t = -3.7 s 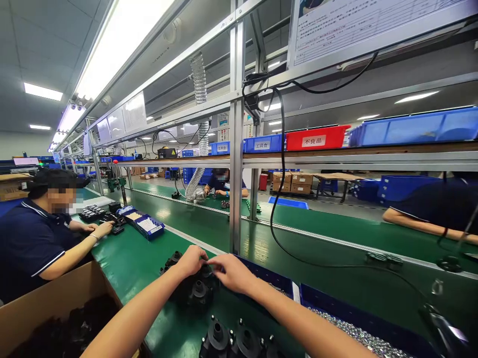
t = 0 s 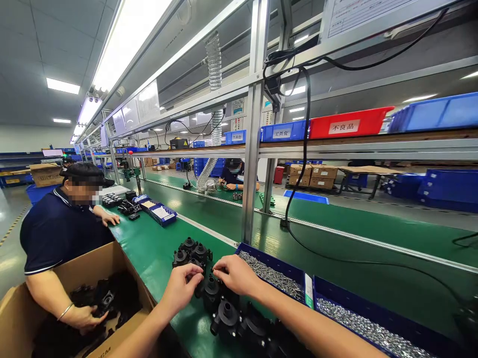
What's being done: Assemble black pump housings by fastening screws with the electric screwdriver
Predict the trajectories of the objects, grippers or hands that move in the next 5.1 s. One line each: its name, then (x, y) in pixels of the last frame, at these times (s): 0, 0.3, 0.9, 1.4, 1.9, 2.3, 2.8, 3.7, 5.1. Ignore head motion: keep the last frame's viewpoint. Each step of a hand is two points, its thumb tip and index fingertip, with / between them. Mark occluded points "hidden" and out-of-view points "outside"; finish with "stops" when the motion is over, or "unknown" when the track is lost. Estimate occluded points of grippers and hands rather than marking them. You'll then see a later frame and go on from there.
left hand: (202, 276)/(205, 275) (199, 279)/(203, 279) (200, 285)/(207, 288) (200, 286)/(205, 290) (193, 289)/(203, 277) (194, 305)/(197, 311) (187, 295)/(193, 302) (210, 295)/(216, 297) (208, 304)/(209, 282)
right hand: (216, 274)/(211, 275) (211, 271)/(207, 274) (213, 273)/(212, 281) (216, 271)/(217, 280) (206, 266)/(203, 262) (209, 270)/(203, 269) (213, 267)/(208, 272) (210, 273)/(198, 264) (229, 286)/(228, 289)

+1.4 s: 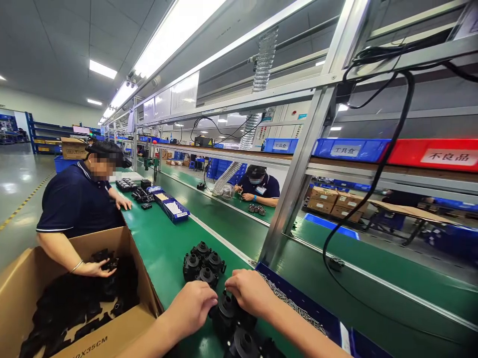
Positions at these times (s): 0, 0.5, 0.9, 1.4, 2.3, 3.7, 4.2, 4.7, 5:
small bunch of silver screws: hidden hidden hidden hidden hidden hidden (275, 295) (277, 271) (281, 271)
left hand: (213, 300)/(218, 306) (203, 300)/(216, 290) (201, 317)/(203, 325) (198, 306)/(203, 317) (226, 316)/(233, 320) (221, 325)/(225, 300) (237, 283)/(238, 282) (290, 271)/(286, 270) (285, 264)/(280, 264)
right hand: (232, 287)/(232, 298) (221, 278)/(217, 273) (224, 285)/(217, 281) (230, 283)/(223, 287) (225, 288)/(212, 274) (246, 310)/(244, 313) (269, 289)/(269, 286) (275, 269)/(276, 272) (282, 267)/(283, 268)

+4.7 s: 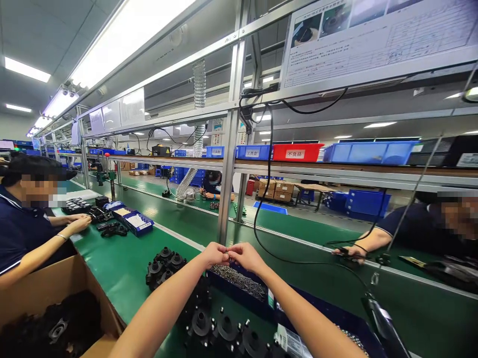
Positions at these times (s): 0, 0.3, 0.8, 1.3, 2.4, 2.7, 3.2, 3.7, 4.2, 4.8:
small bunch of silver screws: (227, 254) (231, 253) (225, 252) (177, 270) (163, 261) (169, 264) hidden hidden hidden hidden
left hand: (234, 251)/(233, 251) (232, 247)/(230, 248) (226, 242)/(225, 243) (166, 264)/(163, 263) (164, 256)/(161, 256) (159, 268)/(160, 265) (153, 277)/(164, 272) (155, 277)/(163, 279) (156, 278)/(164, 280) (162, 277)/(169, 263)
right hand: (225, 252)/(226, 255) (230, 249)/(232, 250) (226, 250)/(230, 256) (177, 271)/(178, 273) (163, 264)/(161, 269) (172, 264)/(170, 268) (172, 265)/(168, 270) (174, 266)/(171, 272) (187, 249)/(194, 259) (182, 255)/(184, 255)

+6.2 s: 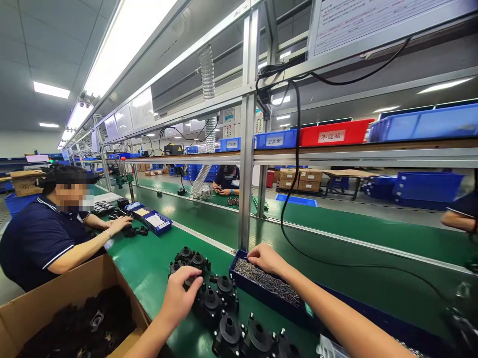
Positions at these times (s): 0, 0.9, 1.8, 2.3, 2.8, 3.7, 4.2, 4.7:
left hand: (200, 278)/(203, 275) (189, 251)/(193, 250) (187, 263)/(194, 260) (202, 250)/(203, 252) (191, 245)/(192, 248) (191, 242)/(191, 248) (185, 243)/(185, 248) (182, 239)/(180, 241)
right hand: (245, 258)/(248, 259) (200, 258)/(205, 262) (195, 245)/(198, 242) (197, 248)/(200, 240) (198, 262)/(197, 247) (195, 241)/(198, 243) (194, 242)/(196, 242) (197, 252)/(198, 249)

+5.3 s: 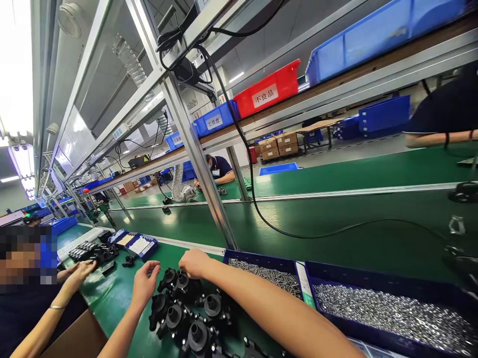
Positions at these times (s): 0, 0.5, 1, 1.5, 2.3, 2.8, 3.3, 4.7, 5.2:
left hand: (160, 264)/(160, 265) (161, 263)/(161, 262) (167, 265)/(171, 260) (165, 268)/(171, 265) (187, 290)/(190, 259) (188, 305)/(196, 262) (177, 270)/(179, 264) (144, 289)/(146, 283) (147, 289)/(151, 282)
right hand: (185, 275)/(186, 270) (185, 275)/(186, 273) (182, 277)/(184, 272) (182, 275)/(183, 266) (193, 285)/(196, 275) (200, 278)/(202, 271) unknown

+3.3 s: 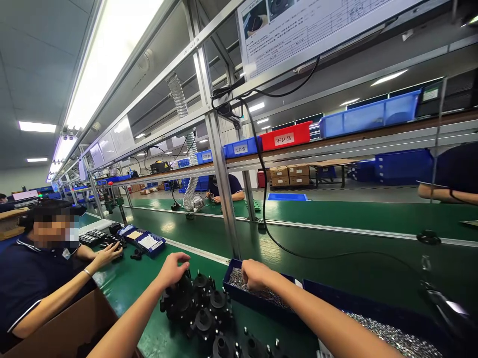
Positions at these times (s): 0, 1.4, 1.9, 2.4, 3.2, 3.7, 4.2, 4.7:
left hand: (189, 264)/(191, 260) (157, 276)/(157, 273) (158, 277)/(160, 273) (158, 278)/(159, 272) (169, 273)/(171, 272) (165, 274)/(171, 271) (169, 281)/(173, 276) (171, 282)/(175, 273)

